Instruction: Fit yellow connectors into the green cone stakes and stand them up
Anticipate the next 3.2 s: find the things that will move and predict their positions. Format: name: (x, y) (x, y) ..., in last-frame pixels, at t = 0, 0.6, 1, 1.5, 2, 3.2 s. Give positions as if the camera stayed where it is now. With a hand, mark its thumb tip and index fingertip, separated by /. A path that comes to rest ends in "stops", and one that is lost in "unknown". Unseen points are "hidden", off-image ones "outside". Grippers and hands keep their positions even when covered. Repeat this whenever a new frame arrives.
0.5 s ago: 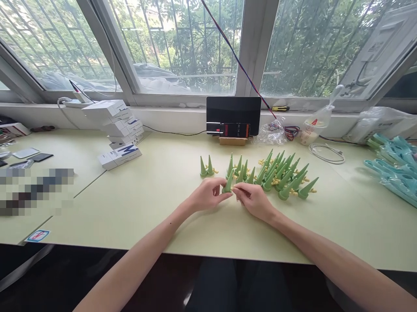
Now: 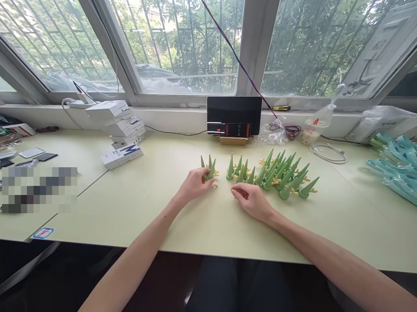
small yellow connector: (215, 185) (215, 185) (215, 185) (218, 187) (228, 191) (233, 185)
left hand: (215, 179)/(213, 179) (214, 183)/(214, 179) (209, 175)/(203, 178) (217, 187)/(213, 194) (225, 191)/(225, 196) (213, 178)/(211, 182)

